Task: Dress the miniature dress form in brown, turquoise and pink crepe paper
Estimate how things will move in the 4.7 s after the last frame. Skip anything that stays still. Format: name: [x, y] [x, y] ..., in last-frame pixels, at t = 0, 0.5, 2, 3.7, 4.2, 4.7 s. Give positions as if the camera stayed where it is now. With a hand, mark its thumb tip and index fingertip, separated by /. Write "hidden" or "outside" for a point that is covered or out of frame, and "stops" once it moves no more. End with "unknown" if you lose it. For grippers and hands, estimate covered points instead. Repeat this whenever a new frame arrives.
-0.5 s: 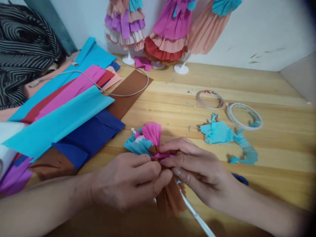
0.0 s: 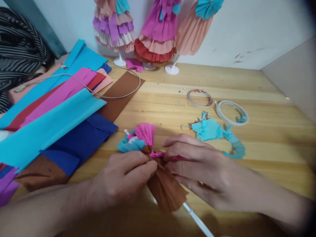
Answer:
miniature dress form in brown, turquoise and pink crepe paper: [157, 171] [160, 167] [151, 165] [154, 175] [154, 180] [156, 179]
twisted pink crepe paper strip: [157, 155] [157, 154] [145, 159] [160, 156] [164, 155] [163, 147]
left hand: [147, 170]/[156, 165] [150, 180]/[159, 171] [151, 197]/[159, 179] [144, 158]/[153, 159] [151, 165]/[157, 160] [150, 158]/[156, 155]
right hand: [176, 172]/[169, 180] [173, 155]/[162, 159] [154, 153]/[157, 166] [167, 188]/[188, 202] [171, 198]/[177, 209] [180, 208]/[176, 212]

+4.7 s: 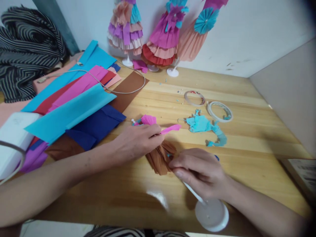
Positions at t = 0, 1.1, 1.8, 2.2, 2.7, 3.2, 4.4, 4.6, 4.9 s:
miniature dress form in brown, turquoise and pink crepe paper: [158, 153] [157, 150] [154, 150] [154, 146] [155, 147] [153, 145] [156, 141] stops
twisted pink crepe paper strip: [164, 131] [160, 136] [155, 140] [155, 137] [158, 135] [156, 133] [156, 132] [154, 134] [154, 134]
left hand: [154, 138]/[158, 139] [141, 133]/[147, 138] [141, 137]/[143, 140] [136, 138]/[142, 142] [143, 139]/[144, 142] [142, 134]/[141, 141] [151, 146]/[153, 151] [154, 160]/[159, 154] [154, 159]/[159, 150]
right hand: [175, 167]/[172, 171] [170, 160]/[178, 170] [159, 141]/[158, 144] [160, 137]/[160, 142] [158, 138]/[155, 140] [158, 137]/[159, 141] [160, 135]/[158, 139] [164, 129]/[154, 126] [160, 129]/[153, 130]

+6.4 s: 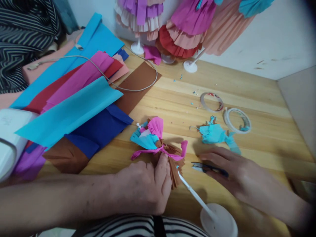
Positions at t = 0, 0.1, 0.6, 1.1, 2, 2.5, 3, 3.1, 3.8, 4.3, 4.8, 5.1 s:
blue-handled thread snips: [211, 170] [209, 169] [217, 169] [176, 149] [176, 152] [176, 152] [176, 152] [176, 152] [175, 152] [175, 151] [183, 151] [182, 137]

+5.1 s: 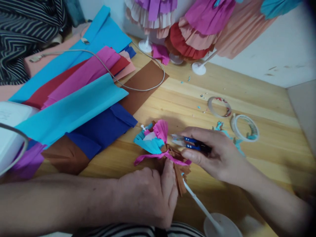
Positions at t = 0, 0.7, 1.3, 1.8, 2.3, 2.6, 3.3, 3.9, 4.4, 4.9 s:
miniature dress form in brown, turquoise and pink crepe paper: [168, 160] [168, 159] [170, 159] [174, 160] [172, 163] [178, 165] [172, 163] [171, 161] stops
twisted pink crepe paper strip: [166, 155] [166, 155] [166, 155] [173, 156] [183, 160] [189, 161] [170, 154] stops
blue-handled thread snips: [190, 143] [193, 132] [211, 162] [215, 181] [217, 181] [221, 178] [200, 163] [190, 152] [193, 155] [186, 149]
left hand: [167, 186]/[174, 170] [167, 185]/[174, 169] [167, 186]/[172, 172] [175, 186]/[177, 177] [174, 169]/[171, 166] [178, 160]/[181, 155] [160, 152]/[153, 159] [171, 186]/[177, 171] [170, 189]/[174, 174] [168, 186]/[174, 175]
right hand: [178, 150]/[176, 146] [180, 136]/[186, 139] [194, 166]/[193, 165] [197, 180]/[199, 181] [211, 195]/[195, 176] [209, 189]/[206, 182] [189, 160]/[182, 158] [184, 157]/[176, 153] [191, 159]/[181, 157] [190, 154]/[174, 146]

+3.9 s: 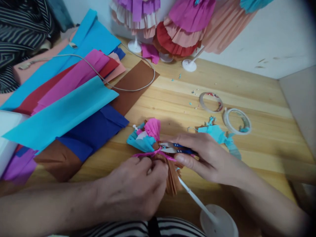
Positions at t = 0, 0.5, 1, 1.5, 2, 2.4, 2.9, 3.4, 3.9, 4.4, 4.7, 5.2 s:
blue-handled thread snips: [178, 149] [182, 151] [175, 146] [178, 151] [178, 153] [178, 155] [178, 154] [178, 154] [186, 165] [187, 172] [197, 176] [189, 171]
left hand: [160, 183]/[168, 168] [159, 185]/[165, 171] [157, 183]/[165, 172] [159, 184]/[165, 171] [159, 184]/[166, 170] [161, 184]/[166, 170] [159, 184]/[165, 171] [160, 184]/[165, 170] [160, 186]/[165, 170] [160, 185]/[164, 170] [159, 184]/[165, 172] [154, 143]/[159, 142]
right hand: [172, 154]/[165, 150] [180, 156]/[171, 154] [179, 150]/[165, 143] [177, 155]/[171, 157] [175, 155]/[166, 151] [175, 156]/[165, 149] [174, 157]/[166, 149] [173, 157]/[165, 149] [187, 167]/[172, 154] [191, 174]/[176, 160] [202, 184]/[186, 164] [192, 173]/[179, 160]

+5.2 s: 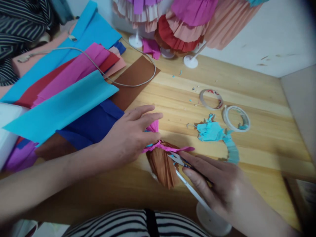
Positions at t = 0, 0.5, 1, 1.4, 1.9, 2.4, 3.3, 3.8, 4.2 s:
blue-handled thread snips: [187, 165] [177, 165] [201, 159] [191, 165] [187, 161] [181, 163] [173, 160] [175, 161] [174, 152]
left hand: [153, 138]/[158, 137] [154, 136]/[155, 138] [154, 137]/[160, 136] [163, 142]/[157, 144] [156, 137]/[157, 140] [155, 136]/[155, 140] stops
right hand: [189, 167]/[178, 155] [180, 168]/[166, 152] [198, 162]/[187, 148] [188, 169]/[173, 155] [185, 164]/[172, 152] [181, 165]/[169, 152] [174, 162]/[164, 151] [178, 164]/[166, 151] [177, 155]/[169, 142]

